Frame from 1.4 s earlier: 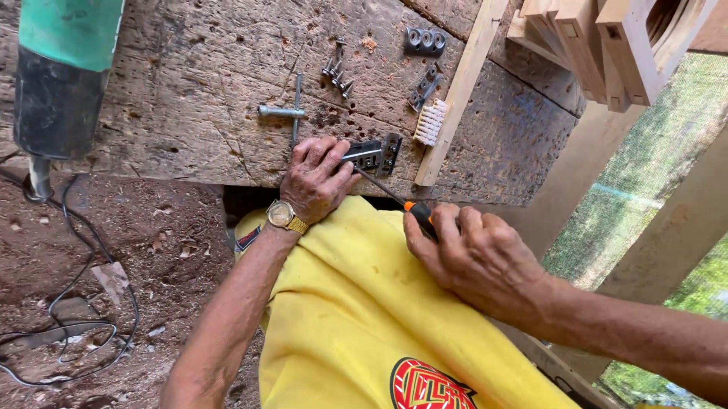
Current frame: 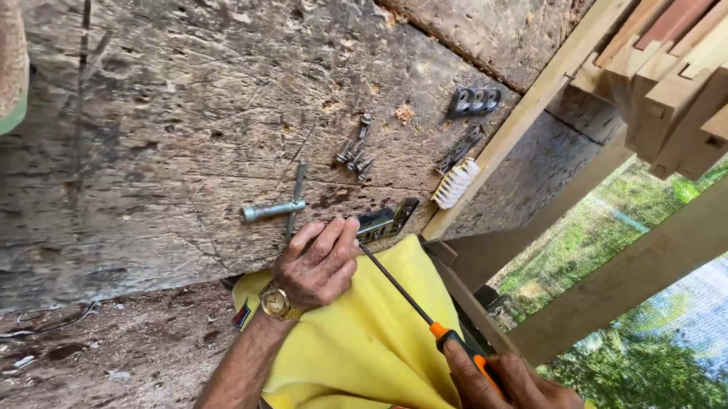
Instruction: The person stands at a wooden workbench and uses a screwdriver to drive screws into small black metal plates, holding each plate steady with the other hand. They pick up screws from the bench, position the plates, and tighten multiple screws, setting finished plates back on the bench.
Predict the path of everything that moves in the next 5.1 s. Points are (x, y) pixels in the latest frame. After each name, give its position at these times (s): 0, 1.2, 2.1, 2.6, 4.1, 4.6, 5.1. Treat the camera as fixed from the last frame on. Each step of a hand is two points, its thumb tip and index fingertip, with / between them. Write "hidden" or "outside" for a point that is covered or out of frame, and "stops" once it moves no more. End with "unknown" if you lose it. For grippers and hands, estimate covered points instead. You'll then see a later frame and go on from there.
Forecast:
orange and black screwdriver: (436, 328) (465, 297) (446, 270) (437, 210) (402, 196) (395, 200) (404, 210)
black rectangular block: (373, 218) (371, 280) (337, 215) (331, 177) (289, 172) (341, 175) (362, 199)
slotted dark metal plate: (375, 231) (396, 330) (370, 259) (360, 216) (336, 220) (358, 207) (378, 234)
left hand: (357, 241)/(352, 252) (374, 309)/(370, 282) (365, 256)/(353, 233) (321, 222)/(383, 178) (324, 234)/(351, 182) (329, 210)/(378, 174) (357, 238)/(394, 198)
right hand: (469, 370)/(449, 347) (418, 333)/(438, 291) (407, 295)/(423, 267) (410, 224)/(424, 212) (374, 231)/(410, 187) (379, 226)/(397, 198) (391, 236)/(421, 201)

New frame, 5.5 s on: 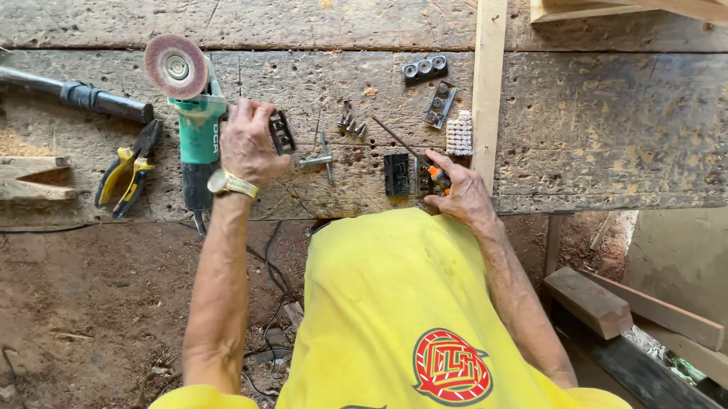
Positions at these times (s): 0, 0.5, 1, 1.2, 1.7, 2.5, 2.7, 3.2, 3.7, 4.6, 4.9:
orange and black screwdriver: (425, 165) (432, 163) (406, 164) (404, 162) (454, 218) (442, 247) (442, 245) (440, 228) (448, 228) (515, 361) (506, 335)
black rectangular block: (396, 174) (396, 174) (393, 176) (393, 175) (396, 167) (403, 168) (405, 169) (404, 169) (403, 165) stops
slotted dark metal plate: (281, 132) (272, 119) (277, 135) stops
slotted dark metal plate: (423, 177) (420, 178) (406, 179) (406, 179) (406, 169) (401, 173) (401, 173) (394, 171) (390, 159) (399, 149) (397, 149)
left hand: (291, 142)/(273, 114) (305, 158)/(297, 133) (409, 188)/(387, 164) (413, 189)/(389, 163) (406, 187)/(402, 177) (408, 182)/(399, 186) (409, 183)/(400, 185) (407, 183)/(400, 184) (403, 181)/(399, 177) (396, 171)/(392, 179) (397, 172)/(393, 177)
right hand: (426, 199)/(427, 148) (415, 200)/(425, 156) (403, 195)/(403, 152) (405, 192)/(404, 152) (455, 257)/(465, 228) (455, 289)/(456, 258) (456, 286)/(456, 255) (459, 262)/(451, 233) (482, 249)/(465, 238) (543, 396)/(526, 367) (519, 333)/(520, 326)

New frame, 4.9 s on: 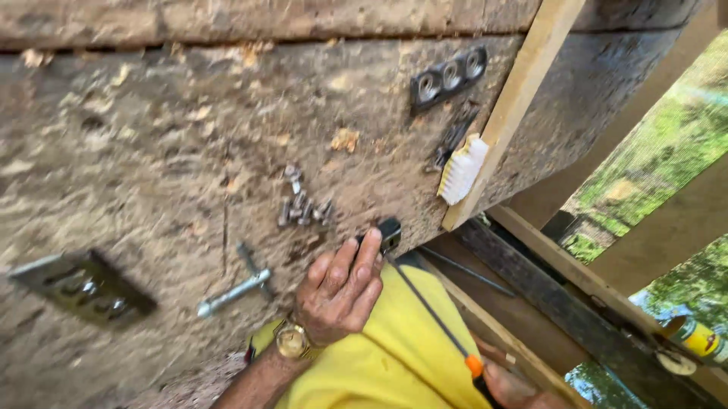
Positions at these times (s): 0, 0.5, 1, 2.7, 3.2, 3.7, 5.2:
orange and black screwdriver: (472, 362) (458, 341) (437, 348) (456, 353) (443, 371) (410, 245) (374, 207)
black rectangular block: (384, 231) (374, 233) (373, 235) (379, 227) (366, 227) (355, 208) (355, 222)
slotted dark metal plate: (389, 241) (380, 245) (377, 248) (384, 240) (371, 237) (359, 216) (355, 233)
left hand: (375, 252)/(371, 261) (370, 262)/(358, 268) (368, 262)/(358, 266) (367, 271)/(363, 273) (355, 254)/(350, 262) (347, 228)/(342, 232) (328, 244)/(340, 234)
right hand: (490, 368)/(477, 344) (503, 382)/(464, 351) (469, 401)/(454, 358) (467, 387)/(468, 377) (470, 390)/(459, 364) (408, 269)/(416, 252) (372, 220)/(379, 215)

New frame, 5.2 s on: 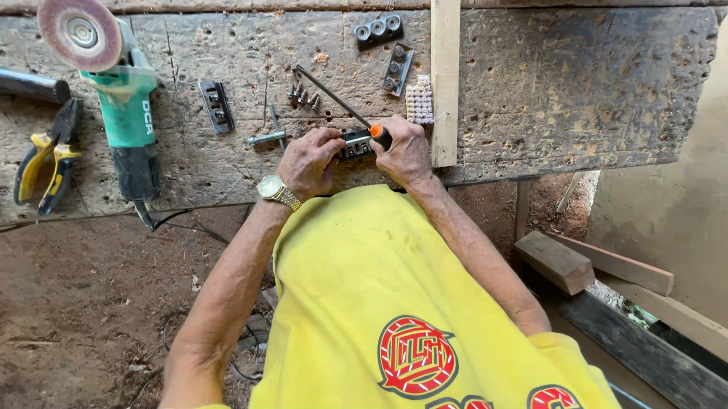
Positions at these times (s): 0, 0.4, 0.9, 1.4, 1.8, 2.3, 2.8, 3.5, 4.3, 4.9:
left hand: (337, 159)/(342, 145) (344, 165)/(351, 138) (363, 153)/(356, 143) (360, 154)/(355, 152) (361, 157)/(355, 145) (364, 158)/(354, 148) (353, 156)/(349, 154) (364, 162)/(353, 141) (371, 157)/(356, 142) (367, 154)/(356, 158)

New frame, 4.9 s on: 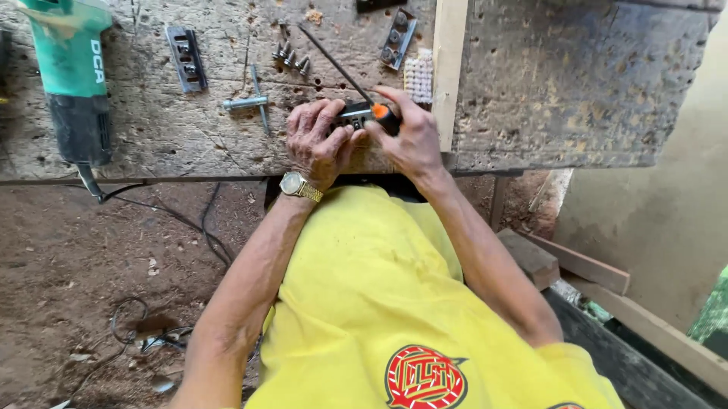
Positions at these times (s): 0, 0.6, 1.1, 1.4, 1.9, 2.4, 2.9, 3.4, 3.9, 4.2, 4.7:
orange and black screwdriver: (372, 103) (409, 192) (407, 180) (397, 159) (399, 164) (400, 149) (376, 129) (389, 129) (384, 135) (403, 123) (415, 185)
right hand: (372, 120)/(381, 96) (417, 225)/(416, 205) (428, 211)/(410, 194) (432, 182)/(405, 170) (427, 193)/(407, 178) (440, 162)/(415, 152) (419, 128)/(410, 122) (435, 130)/(394, 117) (404, 153)/(393, 142) (429, 147)/(411, 137) (430, 217)/(423, 193)

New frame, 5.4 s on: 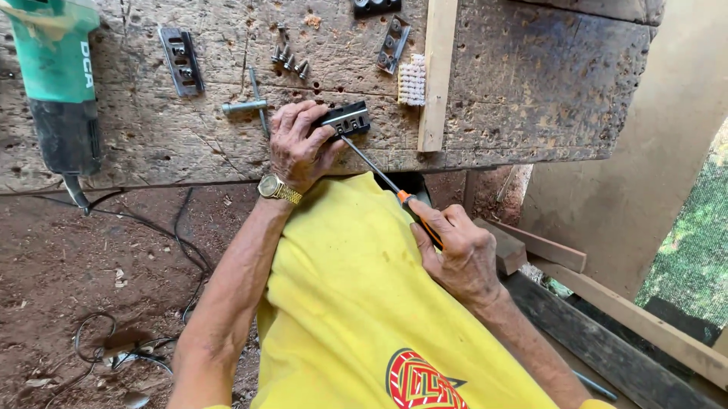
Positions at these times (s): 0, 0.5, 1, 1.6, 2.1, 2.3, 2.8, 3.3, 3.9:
orange and black screwdriver: (400, 194) (394, 189) (385, 165) (363, 136) (368, 137) (363, 136) (374, 138) (379, 145) (494, 133)
left hand: (347, 134)/(334, 131) (343, 131)/(329, 137) (344, 129)/(327, 134) (339, 134)/(330, 132) (339, 134)/(329, 132) (338, 135)/(328, 132) (334, 134)/(325, 135) (330, 126)/(320, 131) (335, 131)/(323, 121)
right hand: (415, 222)/(409, 201) (408, 220)/(399, 198) (409, 186)/(391, 169) (407, 145)/(394, 140) (412, 145)/(382, 114) (414, 144)/(378, 128) (415, 149)/(379, 130) (403, 169)/(381, 151) (495, 159)/(497, 129)

